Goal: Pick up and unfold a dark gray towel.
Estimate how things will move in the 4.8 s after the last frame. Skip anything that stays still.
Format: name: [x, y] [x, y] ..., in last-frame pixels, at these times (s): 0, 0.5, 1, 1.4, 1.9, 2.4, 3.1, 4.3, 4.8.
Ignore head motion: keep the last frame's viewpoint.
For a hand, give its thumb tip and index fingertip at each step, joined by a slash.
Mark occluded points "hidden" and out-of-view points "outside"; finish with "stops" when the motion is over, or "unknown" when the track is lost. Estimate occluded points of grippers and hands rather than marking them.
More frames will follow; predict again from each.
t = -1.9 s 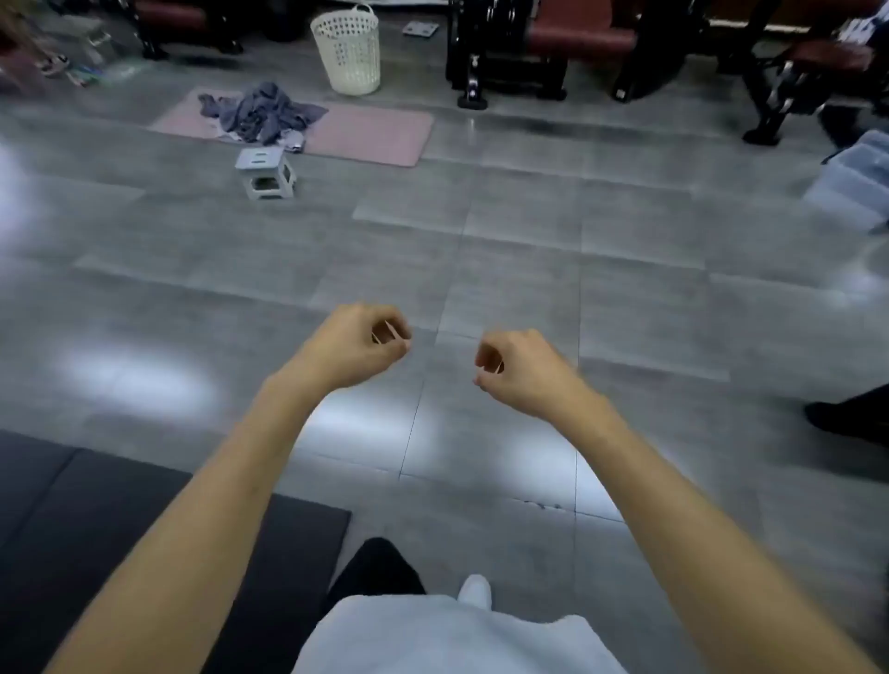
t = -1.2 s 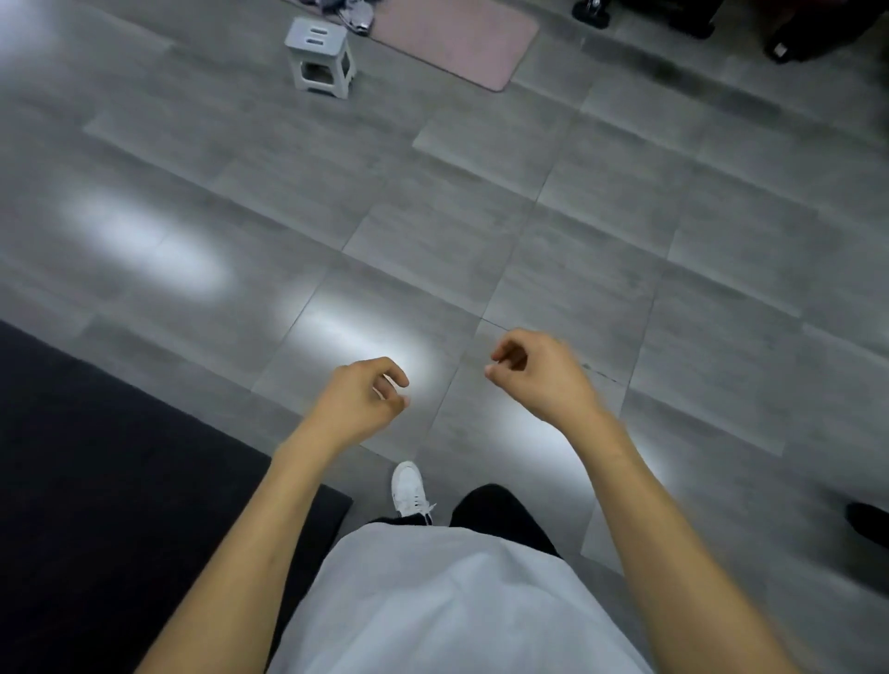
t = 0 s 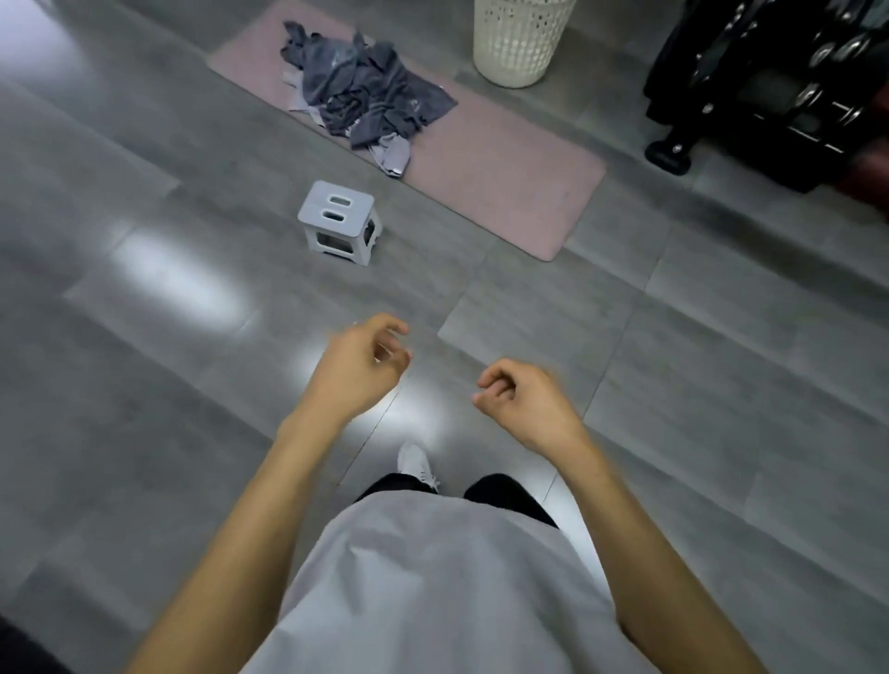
left hand: [407, 352]/[410, 337] [398, 117]/[398, 104] outside outside outside outside [373, 99]/[375, 100] [357, 85]/[359, 86] [389, 116]/[392, 116]
right hand: [478, 396]/[482, 392] [455, 137]/[459, 134] outside outside outside outside [397, 103]/[396, 103] [399, 100]/[398, 100] [414, 127]/[411, 124]

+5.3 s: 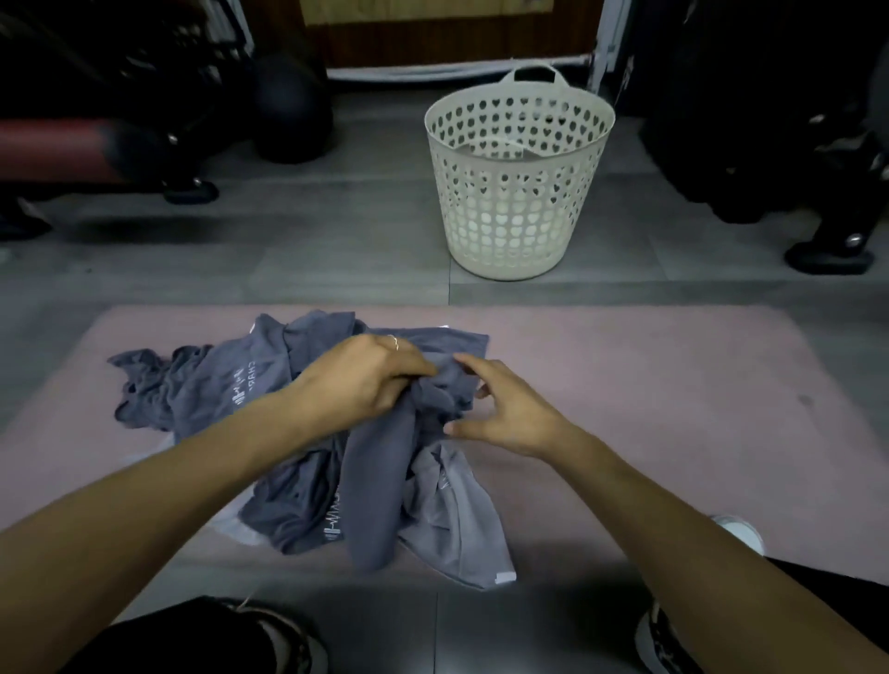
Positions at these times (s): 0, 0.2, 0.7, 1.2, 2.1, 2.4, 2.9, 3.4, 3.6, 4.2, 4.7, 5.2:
dark gray towel: [393, 445] [403, 461] [383, 460] [461, 437] [493, 387] [541, 407] [537, 397] [509, 433] [504, 419] [522, 420] [554, 399] [655, 414]
left hand: [401, 373]/[430, 372] [362, 349]/[396, 342] [384, 374]/[366, 367] [433, 368]/[437, 343] [450, 377]/[449, 337] [494, 361]/[479, 374] [498, 311]/[480, 329] [458, 288]/[463, 283] [443, 291]/[447, 290] [454, 347]/[469, 334] [519, 331]/[513, 337] [647, 265]/[658, 277]
right hand: [448, 427]/[451, 363] [458, 363]/[454, 374] [440, 353]/[440, 363] [462, 321]/[448, 335] [530, 273]/[502, 275] [553, 289]/[531, 273] [625, 315]/[640, 305] [505, 428]/[515, 409] [524, 392]/[539, 398] [593, 332]/[577, 337] [632, 315]/[619, 315] [707, 384]/[706, 362]

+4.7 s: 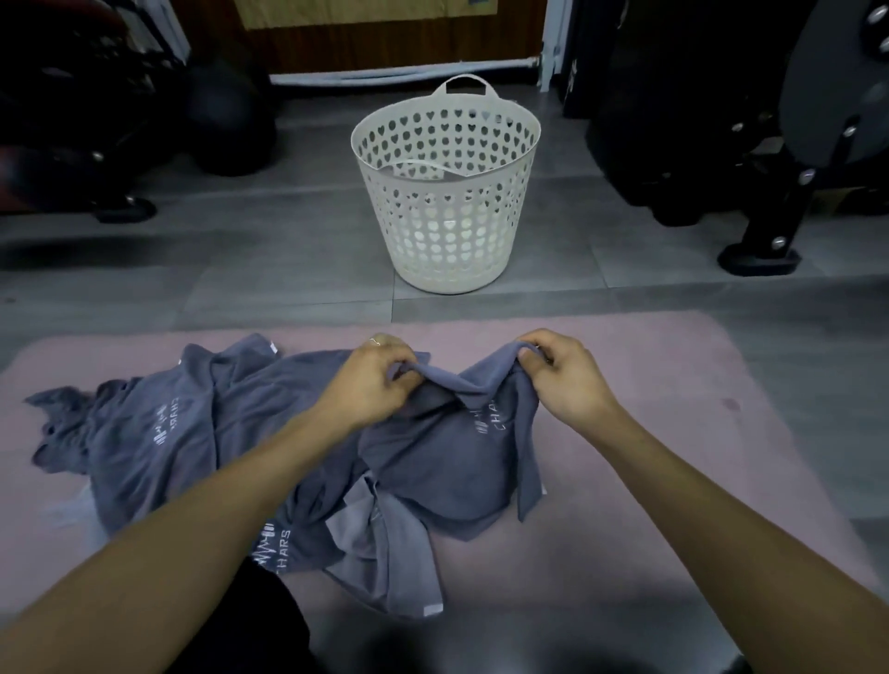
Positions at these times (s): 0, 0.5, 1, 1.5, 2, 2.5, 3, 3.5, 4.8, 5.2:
dark gray towel: [456, 438] [542, 470] [615, 514] [542, 387] [508, 382] [572, 428] [570, 425] [522, 379] [558, 407] [499, 441]
left hand: [414, 372]/[409, 379] [510, 318]/[517, 332] [604, 397]/[586, 382] [511, 341]/[511, 338] [474, 286]/[481, 287] [539, 387]/[522, 335] [522, 311]/[540, 317] [488, 283]/[499, 300] [548, 353]/[523, 350] [513, 317]/[513, 326]
right hand: [525, 353]/[509, 354] [570, 438]/[579, 409] [645, 380]/[621, 394] [602, 302]/[614, 322] [541, 409]/[542, 402] [590, 311]/[578, 321] [614, 322]/[606, 337] [556, 330]/[552, 334] [554, 318]/[561, 334] [551, 383]/[545, 384]

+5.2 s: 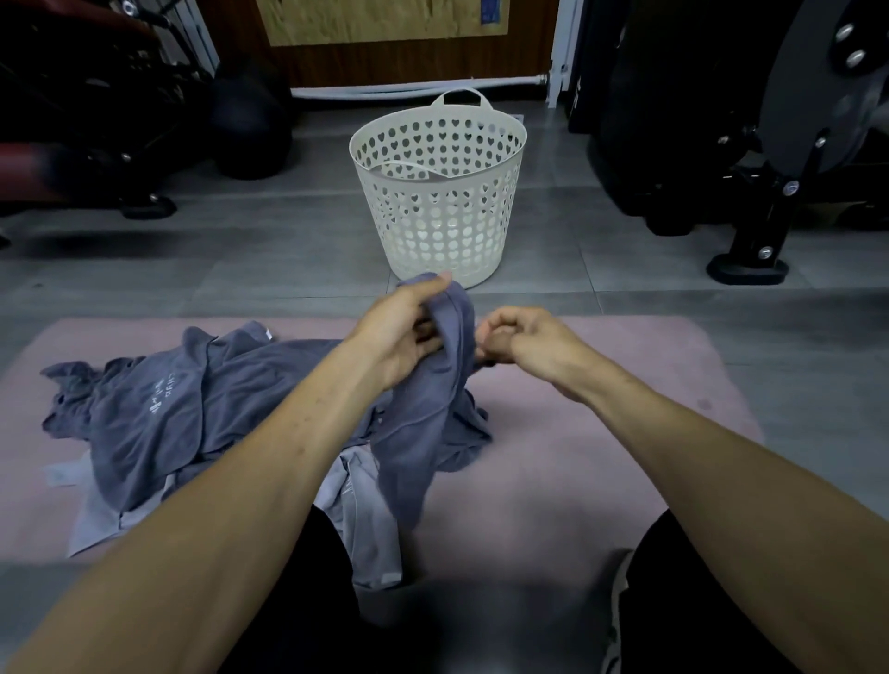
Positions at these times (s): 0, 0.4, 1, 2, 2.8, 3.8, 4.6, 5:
dark gray towel: [435, 396] [453, 372] [458, 409] [418, 391] [443, 393] [431, 384] [458, 408] [485, 309]
left hand: [452, 284]/[452, 293] [424, 292]/[421, 262] [473, 367]/[472, 312] [366, 262]/[360, 246] [431, 296]/[409, 320] [368, 315]/[370, 324] [409, 314]/[415, 329] outside
right hand: [487, 347]/[478, 346] [469, 377]/[478, 357] [486, 313]/[473, 315] [414, 352]/[436, 337] [459, 288]/[465, 277] [540, 292]/[526, 286] [588, 287]/[580, 298] outside

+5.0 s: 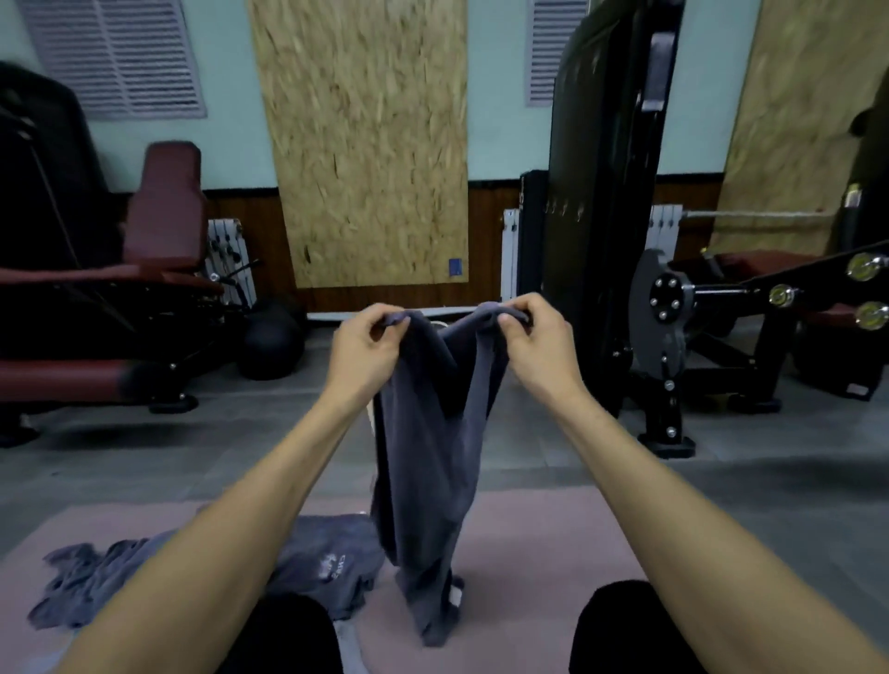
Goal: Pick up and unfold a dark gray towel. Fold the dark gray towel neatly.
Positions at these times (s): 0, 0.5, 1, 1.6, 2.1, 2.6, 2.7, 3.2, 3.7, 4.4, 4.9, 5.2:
dark gray towel: [433, 452] [484, 364] [496, 406] [490, 319] [485, 418] [486, 578] [481, 605] [471, 620] [472, 636] [477, 648] [490, 646] [501, 648]
left hand: [405, 319]/[413, 320] [388, 146]/[405, 143] [429, 273]/[433, 278] [418, 188]/[425, 191] [418, 255]/[426, 264] [437, 404]/[436, 417] [439, 436]/[437, 447] [421, 549]/[417, 548] [413, 569]/[417, 569] [414, 568]/[411, 561] [486, 566]/[487, 568] [496, 574]/[494, 576]
right hand: [503, 314]/[501, 313] [542, 151]/[536, 149] [552, 250]/[549, 250] [559, 181]/[556, 175] [570, 259]/[567, 258] [542, 402]/[541, 407] [531, 436]/[531, 446] [516, 543]/[520, 551] [474, 568]/[475, 574] [467, 571]/[468, 579] [536, 574]/[533, 580] [539, 569]/[537, 570]

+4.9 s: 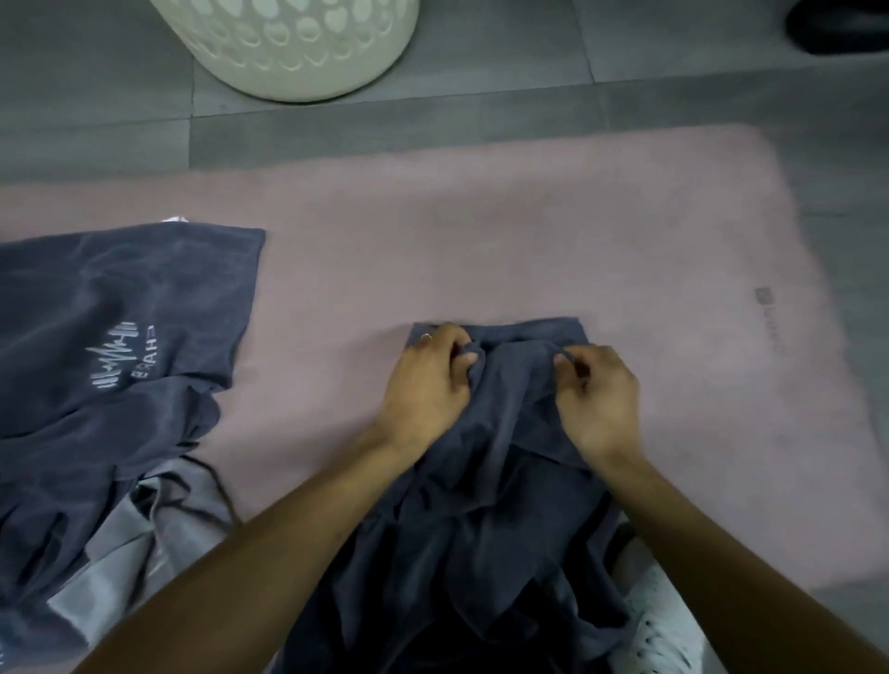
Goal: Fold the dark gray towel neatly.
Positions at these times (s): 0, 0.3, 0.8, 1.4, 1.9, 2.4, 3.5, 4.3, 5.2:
dark gray towel: [472, 507] [492, 497] [501, 493] [501, 493] [501, 495] [499, 496] hidden outside outside
left hand: [462, 346]/[464, 348] [480, 350]/[476, 353] [476, 353]/[472, 355] [474, 354]/[474, 355] [489, 342]/[490, 344] [489, 343]/[490, 345] unknown
right hand: [568, 357]/[559, 366] [571, 337]/[569, 343] [588, 315]/[599, 332] [572, 352]/[568, 358] [627, 353]/[625, 345] [615, 334]/[617, 335] unknown

